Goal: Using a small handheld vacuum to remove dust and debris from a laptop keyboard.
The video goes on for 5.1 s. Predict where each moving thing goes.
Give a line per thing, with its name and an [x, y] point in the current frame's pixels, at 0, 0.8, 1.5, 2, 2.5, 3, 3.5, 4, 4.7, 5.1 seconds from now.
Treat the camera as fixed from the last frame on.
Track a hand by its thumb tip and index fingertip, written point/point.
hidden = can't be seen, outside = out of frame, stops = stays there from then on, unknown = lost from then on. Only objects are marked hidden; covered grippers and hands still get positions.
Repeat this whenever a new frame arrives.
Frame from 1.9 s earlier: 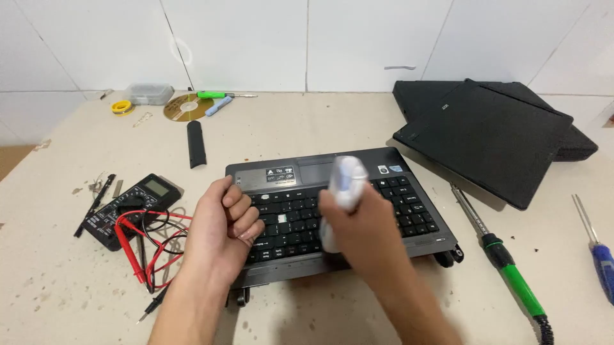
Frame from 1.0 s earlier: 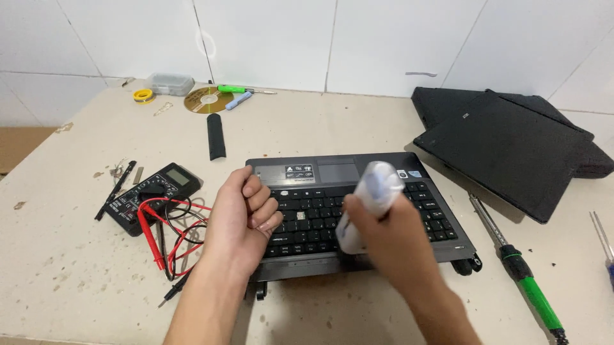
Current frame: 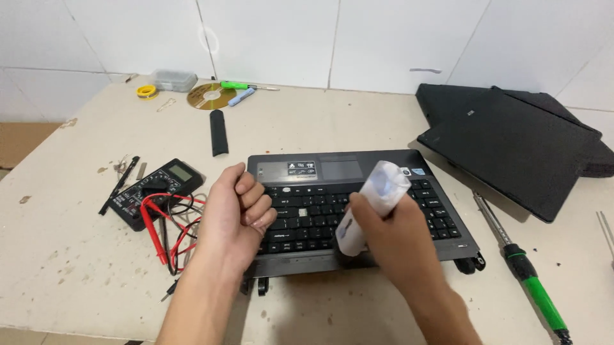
white and gray handheld keyboard cleaner: [371, 206] [362, 207] [295, 226] [297, 229] [289, 228] [287, 227] [316, 222] [288, 206] [286, 198] [272, 203]
left hand: [246, 165]/[236, 193] [250, 163]/[241, 191] [241, 162]/[232, 191] [241, 162]/[231, 189] [234, 164]/[223, 191] [209, 156]/[198, 185] [203, 159]/[192, 187] [197, 151]/[191, 180] [210, 154]/[204, 183] [212, 155]/[206, 183]
right hand: [353, 199]/[357, 217] [347, 201]/[340, 217] [266, 233]/[280, 237] [269, 236]/[272, 241] [265, 228]/[266, 229] [263, 223]/[269, 221] [296, 218]/[292, 230] [272, 202]/[278, 209] [278, 208]/[282, 200] [258, 214]/[255, 188]

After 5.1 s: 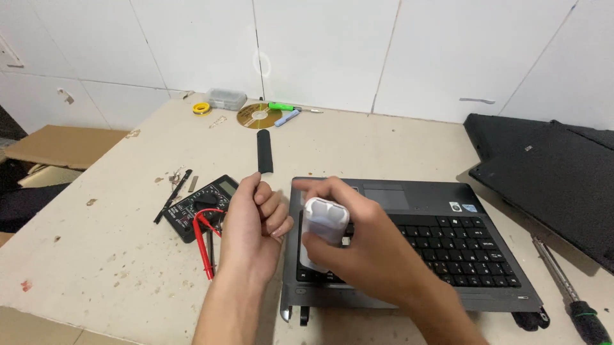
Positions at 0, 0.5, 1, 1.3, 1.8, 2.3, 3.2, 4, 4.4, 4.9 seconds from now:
white and gray handheld keyboard cleaner: [323, 232] [304, 211] [315, 223] [315, 227] [314, 233] [342, 222] [392, 232] [417, 230] [415, 229] [413, 227]
left hand: [262, 175]/[256, 203] [236, 165]/[230, 194] [236, 166]/[230, 193] [237, 166]/[231, 193] [238, 163]/[233, 192] [238, 164]/[233, 191] [243, 166]/[233, 196] [250, 174]/[242, 202] [257, 175]/[249, 204] [258, 176]/[250, 205]
right hand: [308, 240]/[308, 215] [285, 188]/[291, 168] [286, 195]/[296, 210] [312, 176]/[311, 194] [297, 189]/[299, 203] [330, 196]/[346, 182] [382, 230]/[393, 210] [403, 226]/[418, 207] [403, 227]/[413, 202] [406, 231]/[408, 215]

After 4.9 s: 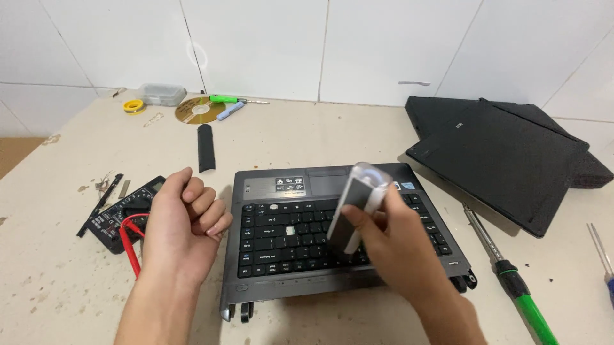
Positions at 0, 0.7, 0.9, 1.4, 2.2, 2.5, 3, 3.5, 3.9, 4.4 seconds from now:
white and gray handheld keyboard cleaner: [356, 208] [342, 210] [343, 217] [340, 213] [345, 217] [310, 225] [335, 222] [347, 218] [325, 221] [308, 223]
left hand: [193, 172]/[184, 203] [196, 172]/[186, 205] [195, 171]/[187, 202] [196, 171]/[185, 202] [195, 174]/[183, 205] [199, 172]/[188, 203] [196, 171]/[186, 201] [195, 170]/[185, 201] [198, 172]/[187, 203] [206, 172]/[195, 201]
right hand: [348, 213]/[351, 197] [339, 226]/[332, 194] [342, 231]/[327, 206] [335, 224]/[332, 192] [345, 228]/[335, 198] [309, 244]/[294, 208] [334, 239]/[320, 205] [349, 229]/[335, 202] [329, 237]/[312, 211] [307, 239]/[294, 203]

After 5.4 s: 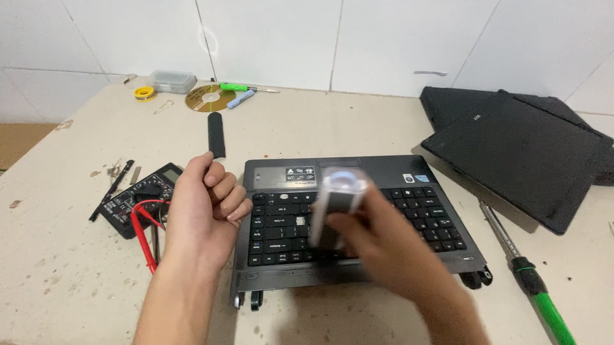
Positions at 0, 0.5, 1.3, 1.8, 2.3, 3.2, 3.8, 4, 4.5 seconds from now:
white and gray handheld keyboard cleaner: [337, 207] [353, 202] [365, 194] [372, 197] [376, 198] [377, 200] [340, 201] [366, 199] [382, 201]
left hand: [215, 155]/[206, 185] [211, 156]/[201, 186] [208, 156]/[198, 187] [204, 156]/[195, 187] [201, 156]/[191, 184] [204, 156]/[195, 185] [210, 156]/[201, 187] [207, 156]/[199, 185] [205, 158]/[196, 185]
right hand: [335, 221]/[331, 183] [350, 212]/[344, 180] [359, 196]/[363, 174] [357, 192]/[372, 170] [355, 194]/[374, 206] [363, 193]/[374, 202] [320, 201]/[329, 209] [348, 195]/[362, 204] [369, 191]/[386, 201]

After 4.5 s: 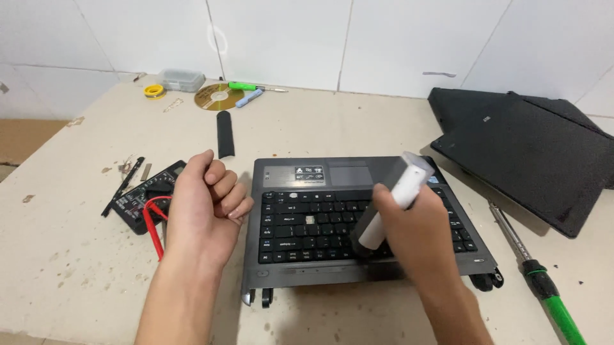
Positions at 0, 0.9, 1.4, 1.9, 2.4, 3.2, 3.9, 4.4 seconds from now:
white and gray handheld keyboard cleaner: [390, 201] [382, 199] [366, 202] [352, 201] [340, 200] [293, 218] [385, 199] [377, 199]
left hand: [214, 155]/[205, 183] [215, 154]/[207, 183] [212, 154]/[203, 181] [222, 154]/[214, 182] [228, 155]/[218, 183] [226, 154]/[218, 182] [218, 153]/[210, 182] [219, 154]/[209, 182]
right hand: [377, 192]/[393, 202] [362, 196]/[375, 202] [351, 199]/[359, 200] [336, 198]/[345, 202] [314, 202]/[331, 205] [268, 221]/[300, 242] [363, 193]/[377, 206] [346, 201]/[365, 211]

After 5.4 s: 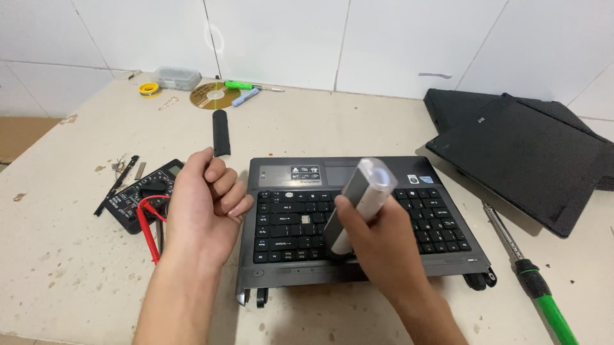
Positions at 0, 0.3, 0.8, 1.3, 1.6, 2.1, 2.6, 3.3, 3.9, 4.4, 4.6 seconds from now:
white and gray handheld keyboard cleaner: [358, 205] [375, 200] [370, 203] [367, 206] [371, 203] [363, 205] [364, 216] [350, 223] [325, 234] [277, 266] [284, 271]
right hand: [341, 201]/[346, 218] [358, 193]/[364, 219] [354, 196]/[352, 209] [352, 216]/[344, 208] [360, 206]/[353, 202] [344, 213]/[345, 206] [340, 219]/[353, 212] [321, 228]/[340, 219] [300, 237]/[320, 228] [281, 266]/[294, 241] [270, 259]/[290, 241]

